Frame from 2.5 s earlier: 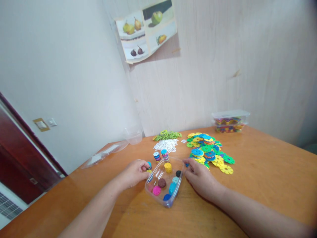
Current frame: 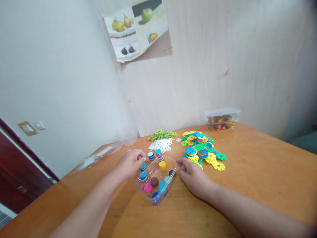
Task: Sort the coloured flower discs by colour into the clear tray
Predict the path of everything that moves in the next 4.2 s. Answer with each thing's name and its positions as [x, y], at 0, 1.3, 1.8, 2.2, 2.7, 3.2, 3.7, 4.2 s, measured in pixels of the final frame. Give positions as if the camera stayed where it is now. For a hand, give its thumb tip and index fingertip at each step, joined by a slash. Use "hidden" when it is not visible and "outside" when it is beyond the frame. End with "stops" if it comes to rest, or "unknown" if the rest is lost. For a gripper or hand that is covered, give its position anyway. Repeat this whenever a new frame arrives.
light blue flower disc: [143, 175] [143, 175] [139, 166] [159, 175] [162, 182] [163, 186] [162, 188] [160, 188]
left hand: [146, 159]/[145, 161] [146, 178]/[146, 175] [141, 169]/[141, 166] [159, 181]/[162, 175] [161, 190]/[167, 185] [160, 185]/[168, 187] [159, 189]/[165, 191] [162, 184]/[166, 186]

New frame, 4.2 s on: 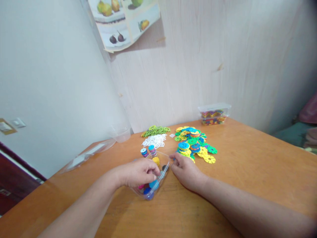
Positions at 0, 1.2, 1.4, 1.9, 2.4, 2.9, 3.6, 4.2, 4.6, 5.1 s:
light blue flower disc: hidden [136, 172] [133, 164] [152, 181] [153, 183] [153, 183] [153, 183] [153, 183] hidden hidden
light blue flower disc: hidden hidden [135, 173] [135, 173] [135, 173] [135, 173] [135, 173] [145, 172] [153, 183] [153, 183]
left hand: [155, 180]/[158, 181] [138, 175]/[138, 172] [134, 169]/[135, 166] [148, 187]/[156, 184] [143, 168]/[146, 166] [138, 176]/[138, 172] [140, 176]/[137, 173] [144, 177]/[148, 170] [149, 189]/[156, 181] [135, 165]/[134, 165]

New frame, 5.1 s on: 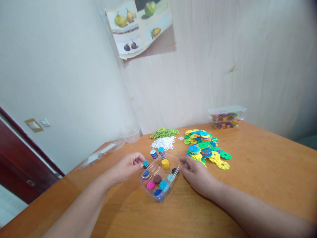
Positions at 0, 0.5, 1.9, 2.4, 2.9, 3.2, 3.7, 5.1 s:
dark blue flower disc: [146, 174] [146, 174] [142, 171] [154, 185] [158, 192] stops
left hand: [146, 166]/[145, 166] [150, 178]/[149, 174] [144, 170]/[142, 170] [156, 183]/[156, 185] [157, 189]/[159, 194] [154, 175]/[155, 177] [151, 182]/[157, 187] [144, 173]/[145, 171]

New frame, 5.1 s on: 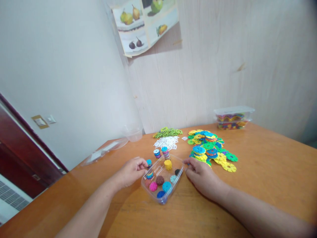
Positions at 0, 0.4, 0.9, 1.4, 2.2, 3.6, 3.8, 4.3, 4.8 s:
brown flower disc: [150, 173] [148, 172] [148, 171] [143, 166] [159, 178] stops
yellow flower disc: hidden hidden hidden [149, 173] hidden [143, 162] [150, 158] [167, 161] [168, 162]
left hand: [147, 172]/[148, 170] [152, 176]/[152, 174] [151, 176]/[149, 174] [145, 168]/[145, 168] [159, 182]/[163, 178] [144, 166]/[144, 165] [150, 162]/[151, 159] [165, 163]/[165, 163] [162, 160]/[163, 161]

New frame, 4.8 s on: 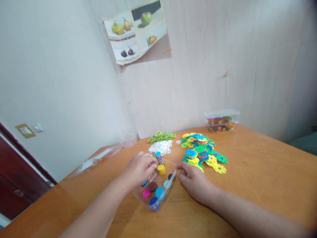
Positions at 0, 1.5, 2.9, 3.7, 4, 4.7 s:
yellow flower disc: hidden [147, 163] [161, 167] stops
light blue flower disc: [145, 183] [145, 183] [145, 183] [145, 183] [143, 181] [139, 167]
left hand: [156, 166]/[157, 167] [146, 168]/[147, 163] [155, 172]/[158, 175] [141, 178]/[142, 177] [145, 186]/[144, 183] [139, 172]/[140, 165]

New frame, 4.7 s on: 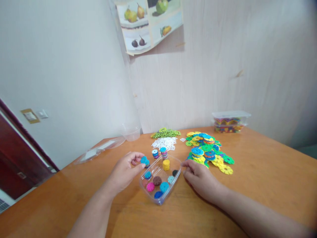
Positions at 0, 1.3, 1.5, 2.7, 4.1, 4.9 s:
light blue flower disc: [144, 160] [164, 186] [164, 186] [164, 186] hidden hidden
light blue flower disc: [148, 175] [148, 175] [148, 175] [149, 176] [162, 183] [163, 185]
left hand: [145, 165]/[145, 158] [142, 162]/[143, 163] [142, 175]/[144, 173] [145, 179]/[146, 178] [158, 177]/[158, 183] [159, 183]/[160, 187]

